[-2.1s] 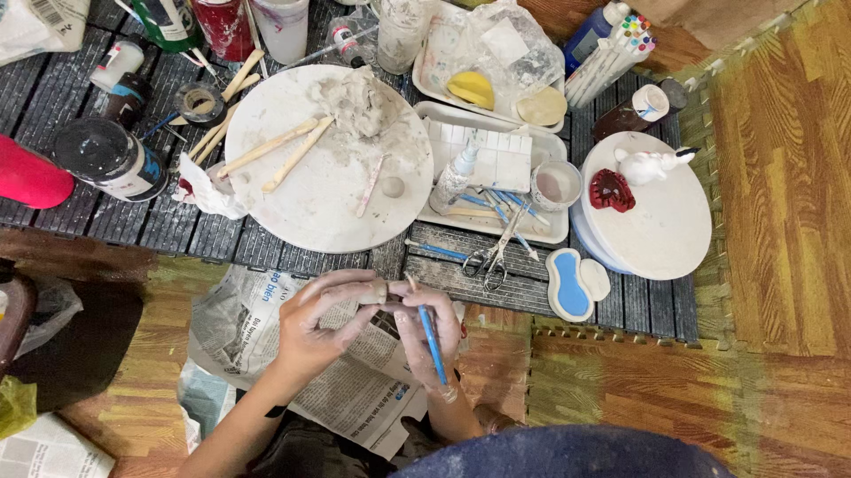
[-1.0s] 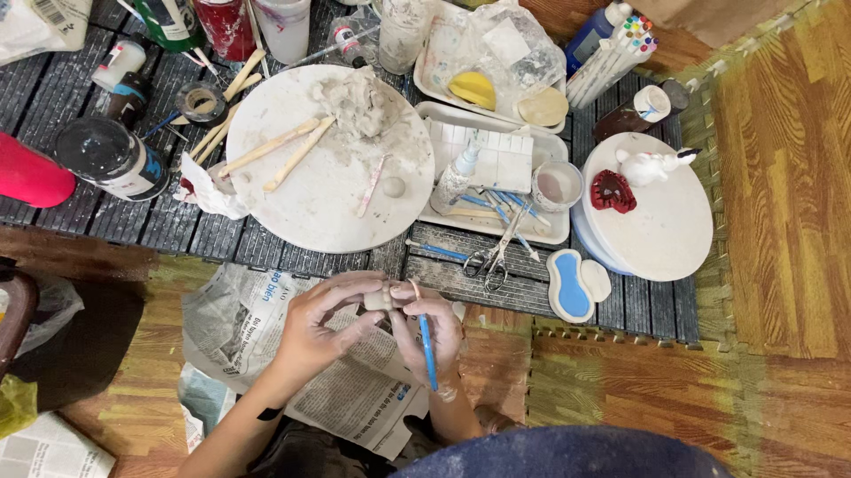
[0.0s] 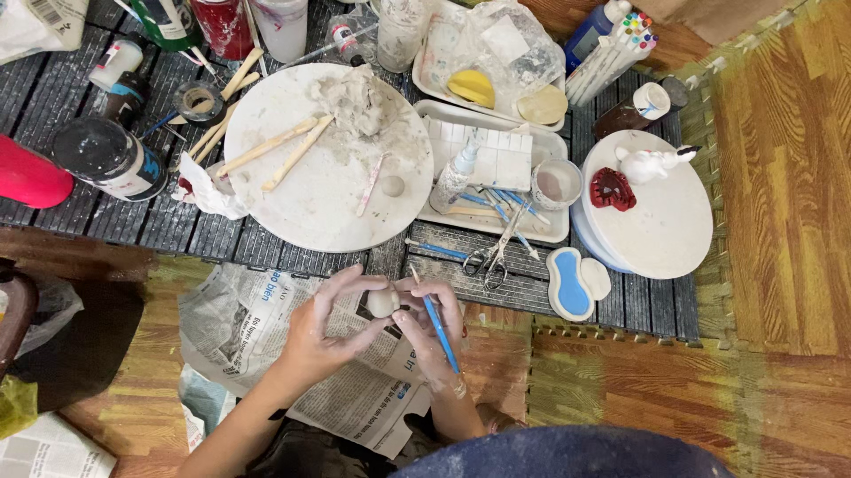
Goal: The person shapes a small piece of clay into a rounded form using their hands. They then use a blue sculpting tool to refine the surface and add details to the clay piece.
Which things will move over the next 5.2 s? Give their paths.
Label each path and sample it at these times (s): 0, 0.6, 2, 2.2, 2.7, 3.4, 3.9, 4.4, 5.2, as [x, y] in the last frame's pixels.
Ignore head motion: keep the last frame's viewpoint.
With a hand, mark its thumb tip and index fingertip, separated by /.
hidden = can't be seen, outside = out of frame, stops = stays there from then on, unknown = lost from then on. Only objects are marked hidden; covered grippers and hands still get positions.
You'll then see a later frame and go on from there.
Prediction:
blue sculpting tool: [437, 327] [431, 314] [430, 306] [431, 304] [439, 315] [444, 319] [442, 318] [438, 320] [443, 311]
left hand: [388, 326]/[360, 265] [382, 321]/[363, 262] [384, 346]/[388, 310] [382, 336]/[392, 303] [389, 308]/[374, 277] [394, 325]/[383, 283] [385, 314]/[378, 295] [384, 319]/[374, 284] [399, 319]/[378, 290]
right hand: [396, 312]/[413, 291] [402, 302]/[406, 284] [410, 296]/[401, 289] [412, 294]/[403, 287] [396, 303]/[405, 286] [394, 309]/[415, 290] [398, 306]/[410, 292] [390, 314]/[404, 296] [399, 307]/[416, 283]

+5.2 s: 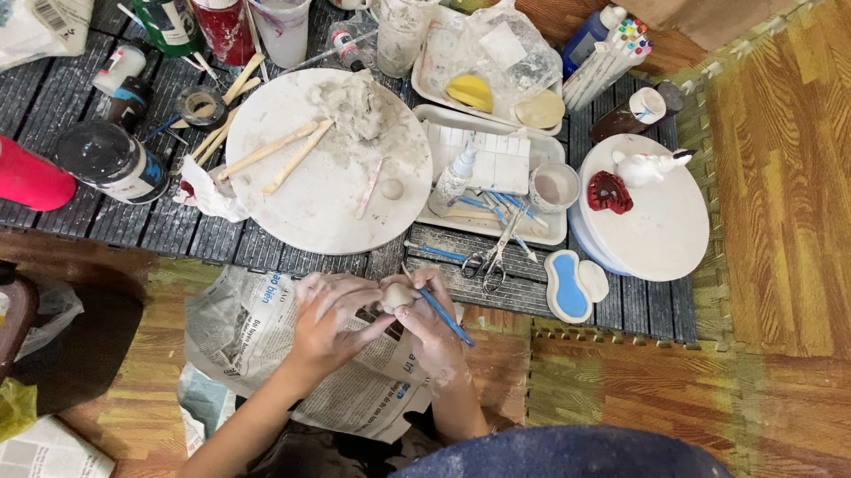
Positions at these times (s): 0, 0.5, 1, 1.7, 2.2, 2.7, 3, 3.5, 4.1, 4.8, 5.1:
small rounded gray clay piece: [396, 297] [399, 302] [394, 301] [392, 299] [391, 299] [390, 298] [366, 268] [363, 262] [296, 218] [315, 211] [316, 210]
blue sculpting tool: [441, 312] [445, 321] [442, 325] [438, 325] [438, 326] [437, 327] [433, 296] [421, 290] [395, 269] stops
left hand: [398, 321]/[377, 292] [393, 330]/[380, 305] [391, 334]/[377, 306] [384, 329]/[369, 315] [375, 325]/[366, 302] [381, 319]/[369, 297] [348, 275]/[351, 260] [351, 279]/[351, 247] [322, 219]/[320, 203] [325, 220]/[323, 203] [338, 260]/[344, 200]
right hand: [398, 308]/[415, 285] [397, 313]/[417, 293] [392, 312]/[415, 293] [387, 313]/[412, 294] [386, 314]/[412, 295] [384, 311]/[411, 293] [394, 276]/[406, 265] [377, 277]/[401, 258] [367, 245]/[376, 242] stops

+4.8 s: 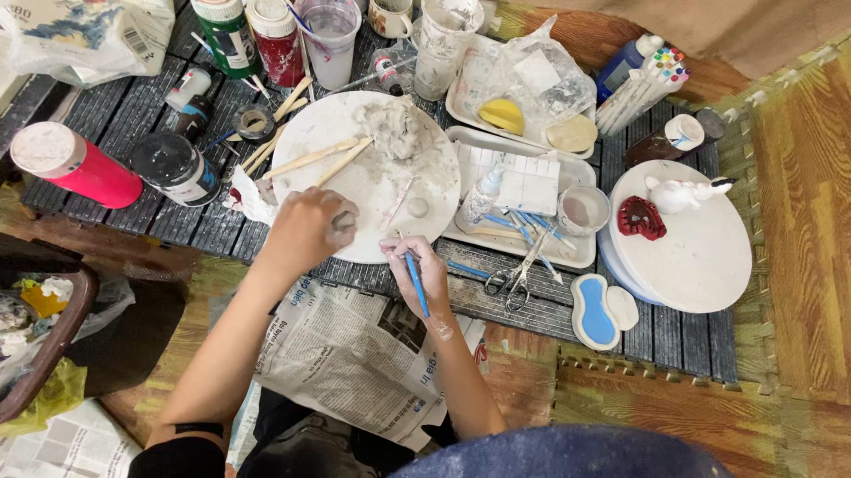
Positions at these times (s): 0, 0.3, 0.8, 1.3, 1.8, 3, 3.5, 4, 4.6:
small rounded gray clay piece: [342, 220] [343, 219] [343, 219] [343, 219] [343, 219] [391, 275] [383, 281] [370, 299] [369, 298]
blue sculpting tool: [415, 279] [415, 277] [414, 275] [410, 277] [412, 279] [440, 307] [436, 308] [427, 312] [426, 318]
left hand: [351, 228]/[350, 214] [359, 265]/[368, 210] [362, 167]/[347, 118] [386, 171]/[392, 136] [329, 191]/[328, 175] [356, 291]/[357, 252] [379, 302]/[379, 262] [371, 329]/[374, 286] [371, 323]/[366, 277]
right hand: [391, 255]/[397, 252] [393, 254]/[399, 250] [392, 252]/[398, 247] [387, 253]/[393, 250] [391, 256]/[395, 253] [403, 284]/[412, 277] [399, 286]/[402, 281] [386, 299]/[392, 286] [387, 302]/[393, 289]

